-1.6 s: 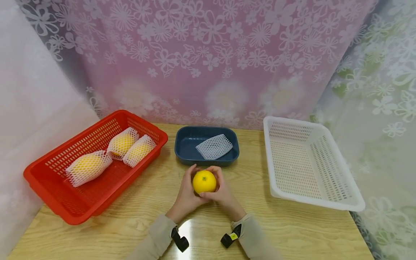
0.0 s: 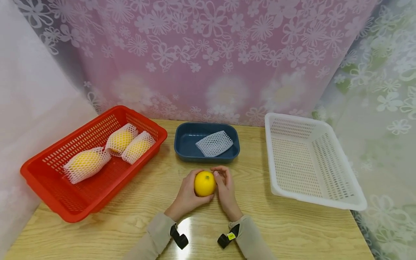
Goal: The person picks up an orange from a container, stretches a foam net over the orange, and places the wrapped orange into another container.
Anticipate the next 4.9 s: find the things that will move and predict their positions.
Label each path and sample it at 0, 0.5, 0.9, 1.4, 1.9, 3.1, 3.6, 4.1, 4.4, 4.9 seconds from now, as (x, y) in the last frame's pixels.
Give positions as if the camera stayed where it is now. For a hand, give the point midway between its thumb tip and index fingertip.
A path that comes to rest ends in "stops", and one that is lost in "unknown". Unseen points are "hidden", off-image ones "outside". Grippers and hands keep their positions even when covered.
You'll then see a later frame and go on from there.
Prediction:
white foam net sleeve: (214, 144) (214, 144) (212, 144) (211, 144) (210, 144) (213, 144) (214, 153) (221, 167) (221, 178) (208, 190)
left hand: (213, 183) (213, 181) (213, 181) (213, 181) (213, 181) (211, 182) (210, 182) (212, 181) (203, 173) (200, 177)
right hand: (219, 170) (222, 152) (220, 144) (223, 147) (223, 147) (226, 149) (229, 157) (230, 158) (224, 164) (204, 177)

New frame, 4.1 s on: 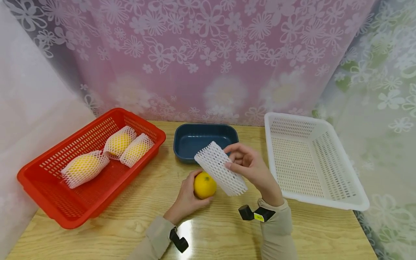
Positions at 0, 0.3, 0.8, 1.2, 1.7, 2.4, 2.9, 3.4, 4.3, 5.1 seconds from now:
white foam net sleeve: (220, 169) (220, 180) (207, 192) (198, 193) (199, 197) (177, 205) (172, 203) (196, 181) (205, 184) (205, 185)
left hand: (212, 183) (203, 175) (199, 180) (192, 177) (188, 188) (186, 184) unknown
right hand: (229, 160) (223, 165) (203, 179) (194, 181) (194, 178) (190, 181) (195, 182) (210, 161) (215, 167) (216, 173)

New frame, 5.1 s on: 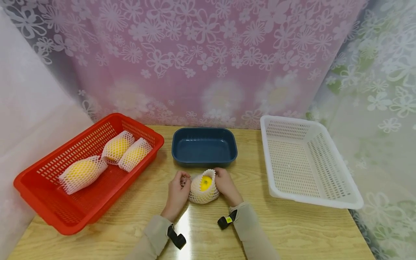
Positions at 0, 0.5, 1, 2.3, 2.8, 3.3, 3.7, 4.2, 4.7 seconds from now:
orange: (204, 188) (205, 187) (204, 186) (194, 178) (191, 177) (191, 178) stops
white foam net sleeve: (204, 188) (204, 186) (204, 185) (195, 181) (193, 180) (192, 179) (194, 183) stops
left hand: (194, 177) (199, 176) (210, 185) (201, 178) (198, 176) (193, 172) (196, 174) (192, 173) (186, 171)
right hand: (215, 175) (217, 176) (215, 176) (204, 172) (205, 173) (211, 171) (206, 170) (203, 175) (203, 174)

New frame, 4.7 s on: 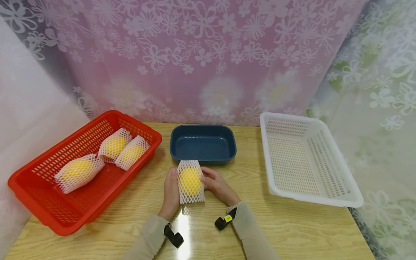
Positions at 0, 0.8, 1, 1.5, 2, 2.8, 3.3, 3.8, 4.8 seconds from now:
orange: (190, 180) (195, 174) (195, 175) (193, 172) (193, 172) (194, 174) (190, 177) hidden (95, 180)
white foam net sleeve: (190, 181) (195, 176) (195, 176) (193, 174) (193, 173) (194, 176) (190, 177) hidden (96, 183)
left hand: (184, 169) (194, 171) (194, 171) (187, 169) (185, 168) (190, 172) (191, 171) unknown
right hand: (202, 173) (207, 167) (207, 167) (208, 168) (209, 167) (210, 170) (211, 170) (202, 177) (161, 174)

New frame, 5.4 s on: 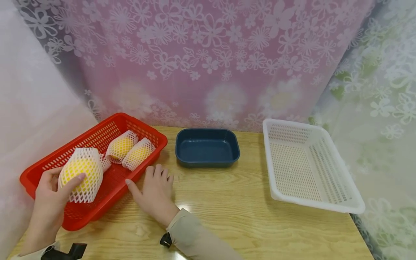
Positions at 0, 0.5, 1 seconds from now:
orange: (81, 176) (89, 183) (101, 185)
white foam net sleeve: (82, 176) (92, 182) (105, 183)
left hand: (81, 170) (99, 180) (109, 185)
right hand: (143, 177) (132, 182) (132, 182)

